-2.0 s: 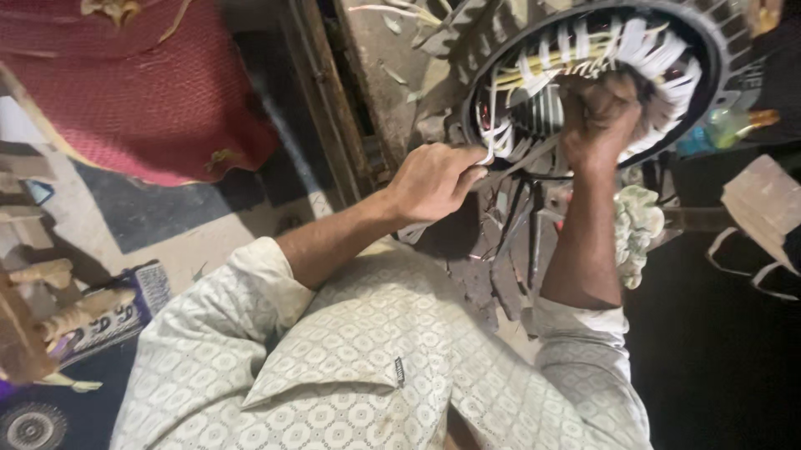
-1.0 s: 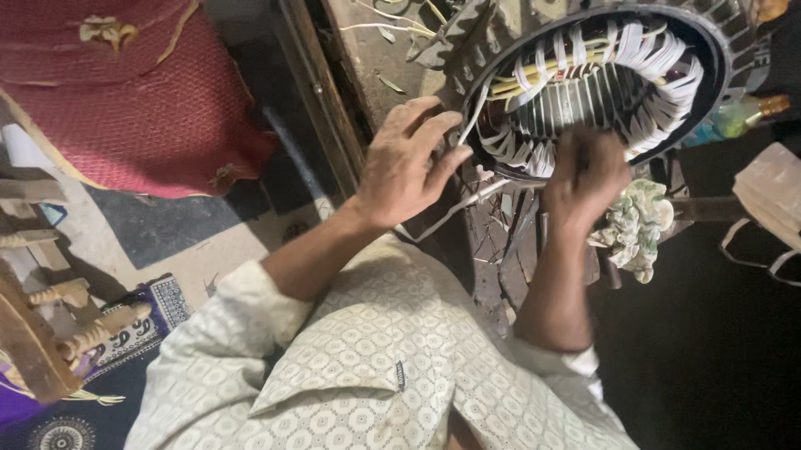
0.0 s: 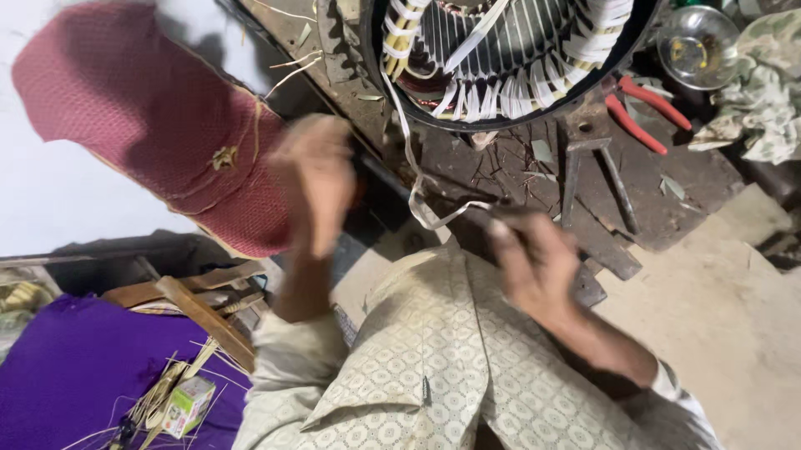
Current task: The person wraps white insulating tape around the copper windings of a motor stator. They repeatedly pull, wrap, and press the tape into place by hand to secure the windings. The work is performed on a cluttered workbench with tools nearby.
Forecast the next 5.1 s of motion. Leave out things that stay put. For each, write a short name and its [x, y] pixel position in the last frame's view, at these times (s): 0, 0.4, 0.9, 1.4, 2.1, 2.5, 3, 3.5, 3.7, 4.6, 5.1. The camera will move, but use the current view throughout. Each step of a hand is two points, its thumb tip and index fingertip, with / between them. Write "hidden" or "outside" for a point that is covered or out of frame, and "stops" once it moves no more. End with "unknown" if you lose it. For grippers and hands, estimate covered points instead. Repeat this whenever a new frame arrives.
white insulating tape strip: [425, 219] [435, 220] [438, 211] [437, 207] [461, 203] [451, 193] [441, 198] [440, 202] [435, 207] stops
thin wire lacing needle: [463, 188] [486, 146] [489, 168] [468, 184] hidden hidden hidden hidden hidden hidden hidden
left hand: [323, 121]/[332, 121] [396, 133]/[411, 136] [427, 186]/[427, 196] [399, 180]/[407, 186] [471, 156]/[453, 101] [439, 156]/[421, 142] [414, 180]/[400, 169] [409, 183]/[399, 172] [396, 156]/[387, 144] [414, 133]/[413, 127] [447, 116]/[437, 92]
right hand: [505, 214]/[502, 219] [543, 167]/[539, 163] [536, 177]/[536, 176] [512, 188]/[505, 185] [535, 109]/[531, 93] [492, 90]/[491, 65] [475, 96]/[473, 71] [473, 98]/[459, 74] [486, 92]/[467, 73] [462, 116]/[445, 96] [476, 63]/[457, 56]

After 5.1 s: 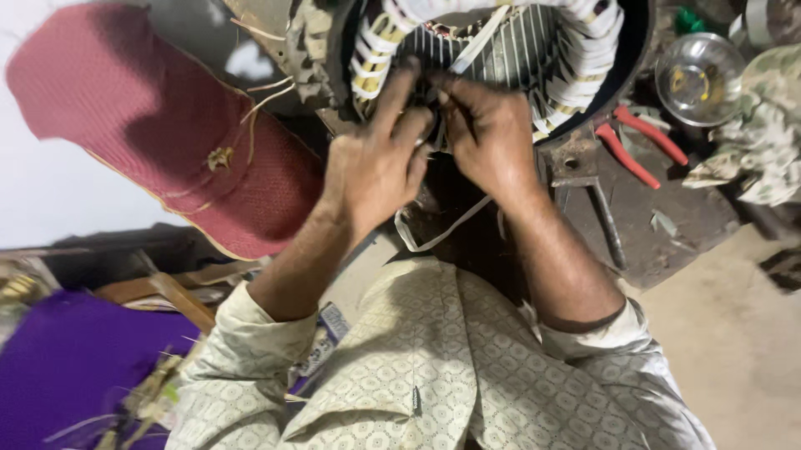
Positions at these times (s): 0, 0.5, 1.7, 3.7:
white insulating tape strip: [413, 245] [408, 247] [380, 230] [290, 172]
left hand: [424, 150]/[414, 127] [407, 151]/[380, 129] [309, 116]/[330, 119] [226, 113]/[247, 68]
right hand: [455, 97]/[437, 89] [449, 36]/[430, 25] [467, 17]/[457, 5] [442, 30]/[424, 31]

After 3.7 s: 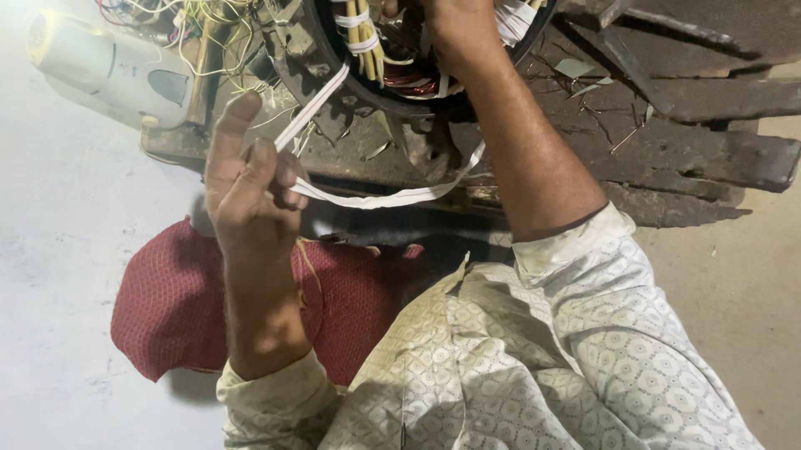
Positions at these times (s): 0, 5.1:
white insulating tape strip: [357, 201] [381, 184]
left hand: [265, 137]/[262, 99] [311, 159]/[329, 157]
right hand: outside [435, 25]/[422, 19]

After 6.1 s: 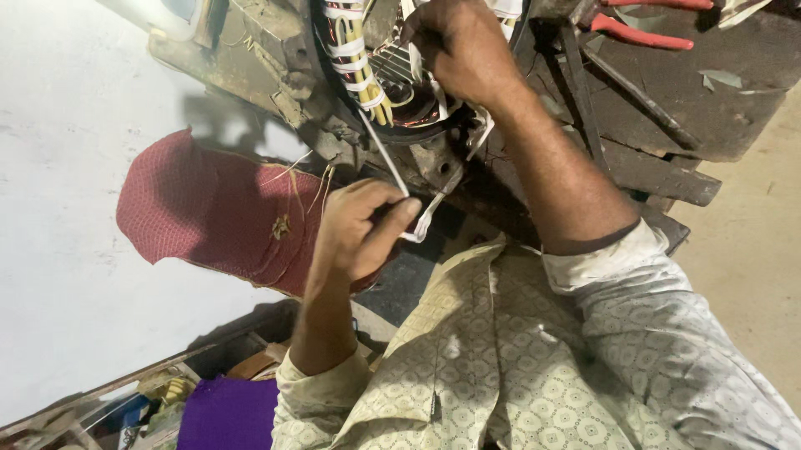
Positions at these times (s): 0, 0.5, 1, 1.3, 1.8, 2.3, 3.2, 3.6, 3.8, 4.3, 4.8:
white insulating tape strip: [419, 231] [415, 215] [311, 150] [357, 184] [378, 178] [391, 165] [411, 140] [405, 144] [402, 155] [394, 168] [386, 178]
thin wire lacing needle: hidden hidden hidden [479, 97] [459, 164] [440, 122] [412, 56] [405, 66] hidden hidden hidden
left hand: [410, 207]/[405, 208] [396, 195]/[394, 199] [227, 110]/[238, 111] [393, 161]/[380, 131] [425, 173]/[429, 178] [433, 237]/[438, 239] [397, 141]/[392, 156] [391, 151]/[388, 170] [387, 155]/[387, 172] [394, 181]/[393, 194] [394, 196]/[390, 211]
right hand: [426, 40]/[414, 35] [421, 37]/[418, 41] outside [497, 82]/[498, 89] [490, 166]/[505, 173] [505, 174]/[499, 173] [472, 59]/[464, 59] [451, 74]/[447, 67] [454, 69]/[438, 77] [427, 81]/[416, 66] [392, 45]/[383, 52]

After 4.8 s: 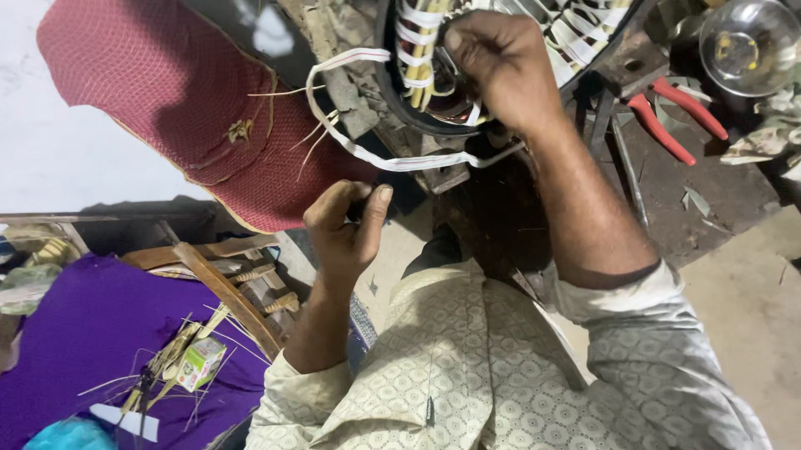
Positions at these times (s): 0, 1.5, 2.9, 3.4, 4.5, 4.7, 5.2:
white insulating tape strip: [382, 162] [379, 165] [438, 177] [396, 269] [444, 263] [448, 254] [461, 248]
thin wire lacing needle: hidden hidden hidden hidden [534, 373] [544, 396] [570, 403]
left hand: [384, 189]/[374, 199] [386, 207]/[377, 201] [419, 154]/[412, 151] [426, 314]/[449, 288] [444, 178]/[460, 142] [432, 127]/[452, 74] [414, 108]/[442, 85]
right hand: [449, 36]/[437, 36] [456, 37]/[444, 24] [464, 127]/[467, 129] [423, 448]/[387, 390] [514, 389]/[494, 400] [521, 407]/[506, 418] [561, 399]/[546, 413]

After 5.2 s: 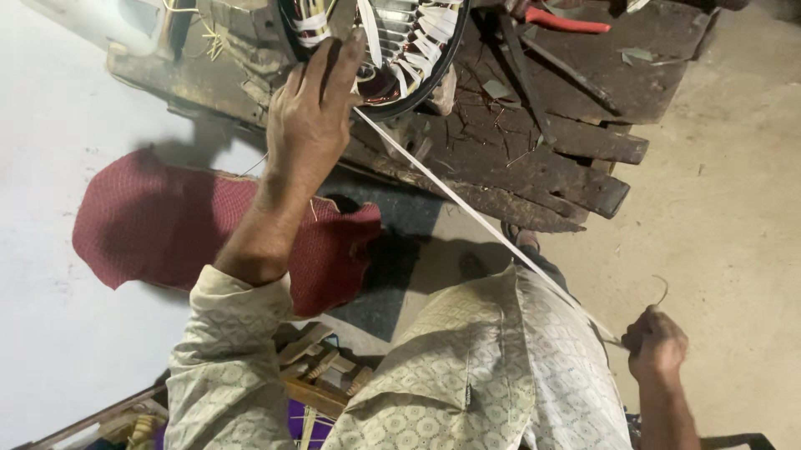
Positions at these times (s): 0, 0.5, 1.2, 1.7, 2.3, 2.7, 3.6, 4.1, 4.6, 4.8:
white insulating tape strip: [476, 215] [461, 153] [439, 131] [433, 130] [424, 118] [425, 133] [431, 133] [431, 124] [408, 130] [431, 129]
thin wire lacing needle: [663, 291] hidden hidden hidden [395, 82] [393, 89] [377, 38] hidden hidden hidden
left hand: [357, 95]/[358, 48] [500, 226]/[501, 180] [451, 205]/[453, 207] [390, 163]/[394, 159] [397, 127]/[396, 132] [397, 146]/[397, 143] [389, 155]/[389, 151] [380, 160]/[379, 160] [359, 138]/[360, 129] [376, 124]/[368, 105]
right hand: [653, 294]/[648, 315] [531, 245]/[534, 233] [512, 162]/[505, 156] [468, 108]/[454, 112] [420, 75]/[415, 54] [417, 85]/[409, 64] [419, 56]/[415, 45] [411, 32]/[397, 32] unknown

